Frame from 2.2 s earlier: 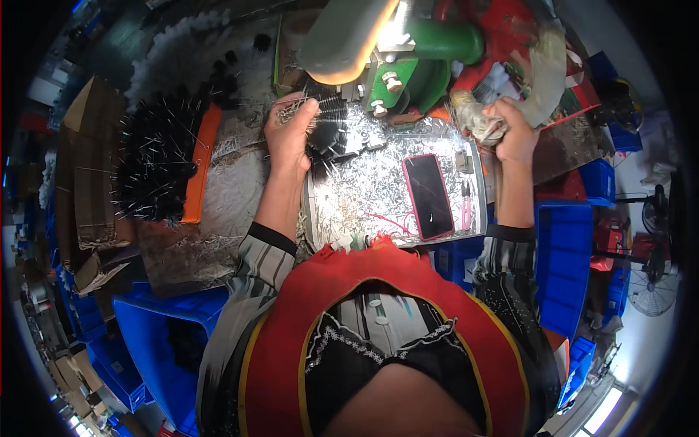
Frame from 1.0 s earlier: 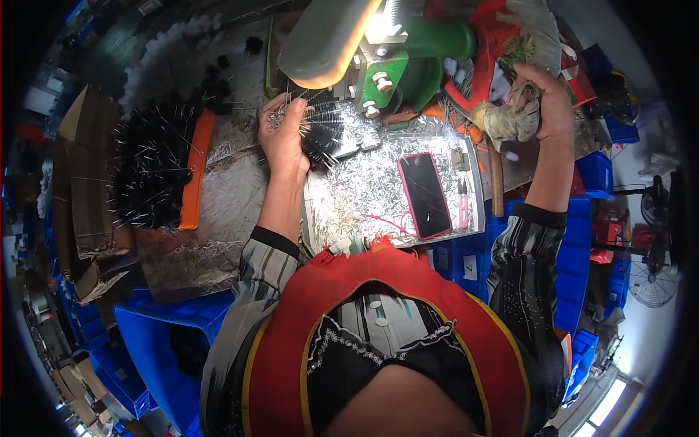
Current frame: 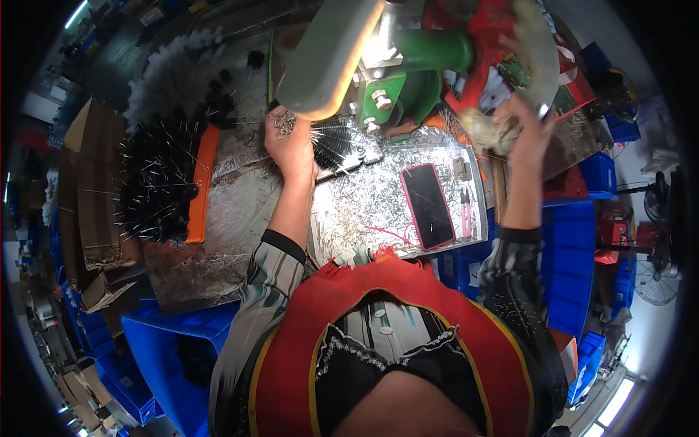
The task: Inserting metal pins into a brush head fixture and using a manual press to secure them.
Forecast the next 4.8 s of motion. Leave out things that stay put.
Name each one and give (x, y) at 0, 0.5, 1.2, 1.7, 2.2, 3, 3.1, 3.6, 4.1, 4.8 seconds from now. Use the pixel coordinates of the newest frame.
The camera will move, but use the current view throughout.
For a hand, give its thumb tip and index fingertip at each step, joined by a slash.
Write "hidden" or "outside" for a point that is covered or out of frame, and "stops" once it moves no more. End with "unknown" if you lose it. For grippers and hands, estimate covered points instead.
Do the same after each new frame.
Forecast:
bunch of black wire brushes: (321, 138) (317, 135) (319, 129) (314, 123) (311, 123) (307, 118) (303, 121) (312, 122) (307, 124) (305, 122)
left hand: (311, 105)/(292, 100) (308, 114)/(288, 107) (308, 107)/(289, 103) (306, 103)/(287, 100) (304, 102)/(285, 100) (294, 100)/(277, 101) (292, 100)/(274, 101) (319, 115)/(289, 101) (309, 115)/(282, 111) (307, 111)/(278, 110)
right hand: (508, 101)/(506, 106) (515, 88)/(512, 97) (493, 113)/(489, 111) (520, 73)/(521, 85) (513, 81)/(515, 93) (521, 69)/(522, 79) (511, 86)/(513, 95) (492, 105)/(494, 109) (503, 97)/(501, 101) (505, 96)/(501, 99)

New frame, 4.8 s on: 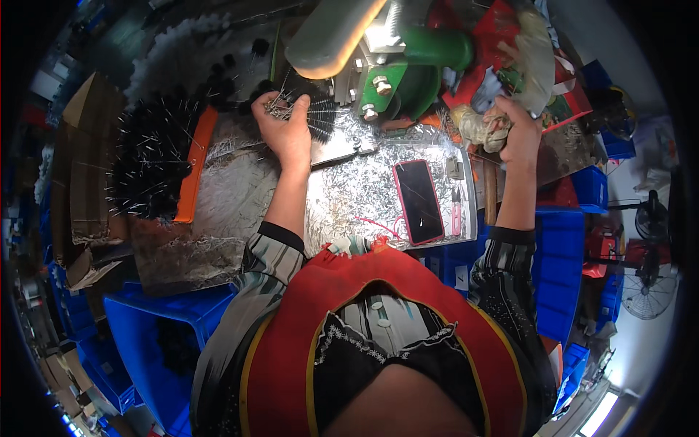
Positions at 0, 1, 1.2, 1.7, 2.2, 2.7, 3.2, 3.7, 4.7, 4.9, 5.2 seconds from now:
bunch of black wire brushes: (305, 109) (315, 114) (313, 115) (306, 116) (303, 111) (289, 101) (277, 97) (262, 94) (222, 128) (140, 239) (161, 347)
left hand: (307, 98)/(279, 95) (321, 104)/(293, 99) (318, 109)/(298, 104) (302, 107)/(284, 111) (305, 103)/(289, 107) (296, 96)/(280, 103) (300, 93)/(284, 99) (285, 90)/(271, 98) (217, 137)/(199, 146) (139, 248)/(128, 255) (162, 360)/(157, 361)
right hand: (502, 98)/(498, 101) (500, 101)/(499, 101) (504, 95)/(501, 97) (505, 96)/(504, 98) (486, 108)/(484, 109) (504, 97)/(500, 100) (492, 108)/(487, 114) (512, 88)/(513, 102) (456, 132)/(456, 124) (385, 154)/(389, 148) (297, 144)/(309, 139)

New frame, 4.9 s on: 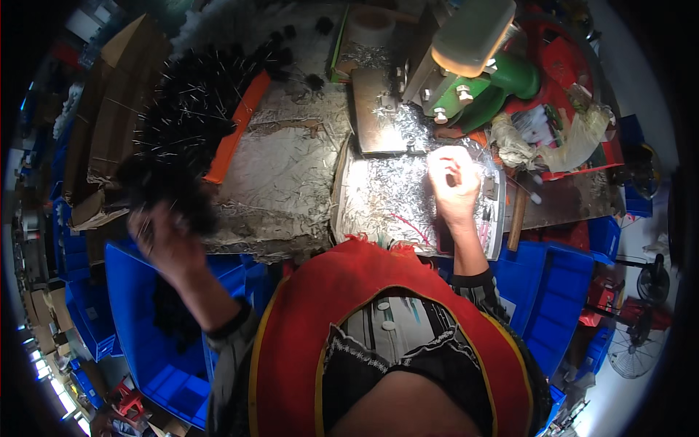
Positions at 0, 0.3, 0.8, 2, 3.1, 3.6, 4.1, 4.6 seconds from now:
bunch of black wire brushes: (164, 194) (158, 309) (177, 313) stops
bunch of black wire brushes: (281, 49) (281, 49) (281, 49) (281, 49) (285, 41) (289, 43) (301, 65) (322, 172)
left hand: (161, 203)/(147, 209) (156, 322)/(150, 323) (296, 172)/(277, 142) (284, 161)/(286, 159) (284, 165)/(286, 162) (285, 162)/(286, 160) (279, 161)/(283, 155) (315, 177)/(323, 151)
right hand: (430, 159)/(436, 154) (345, 131)/(358, 129) (267, 154)/(274, 149) (214, 139)/(216, 125) (293, 58)/(307, 49) (298, 59)/(297, 58) (319, 85)/(317, 84) (319, 164)/(317, 164)

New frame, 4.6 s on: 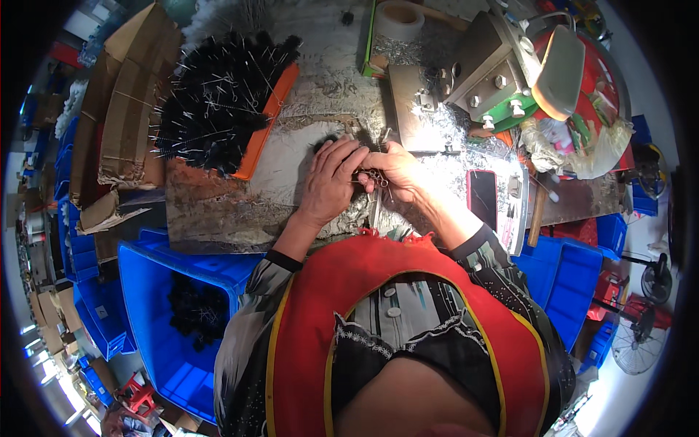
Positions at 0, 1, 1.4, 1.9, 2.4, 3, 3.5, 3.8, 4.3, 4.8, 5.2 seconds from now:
bunch of black wire brushes: (369, 169) (359, 168) (347, 169) (339, 155) (323, 145) (297, 151) (331, 161) (333, 144) (331, 143) (395, 127) (395, 139)
single black wire brush: (347, 17) (347, 17) (347, 17) (347, 17) (347, 16) outside (341, 144) hidden hidden hidden hidden
left hand: (355, 172)/(366, 147) (347, 153)/(356, 138) (328, 147)/(332, 144) (338, 174)/(348, 150) (337, 147)/(326, 134) (309, 143)/(302, 136) (337, 142)/(334, 135) (353, 157)/(342, 133) (349, 153)/(339, 133) (373, 115)/(372, 108) (383, 115)/(381, 110)
right hand: (361, 160)/(358, 160) (375, 178)/(371, 175) (373, 172)/(367, 186) (338, 144)/(343, 164) (337, 19)/(343, 21) (341, 19)/(347, 22) (349, 147)/(354, 133) (314, 148)/(318, 138) (317, 149)/(320, 136) (389, 153)/(400, 128) (520, 172)/(528, 169)

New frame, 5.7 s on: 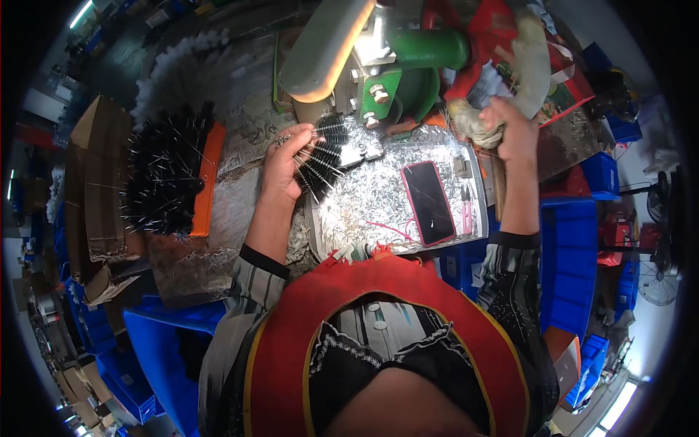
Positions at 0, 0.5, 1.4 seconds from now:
right hand: (497, 96)/(497, 98) (514, 65)/(515, 79) (493, 99)/(494, 103)

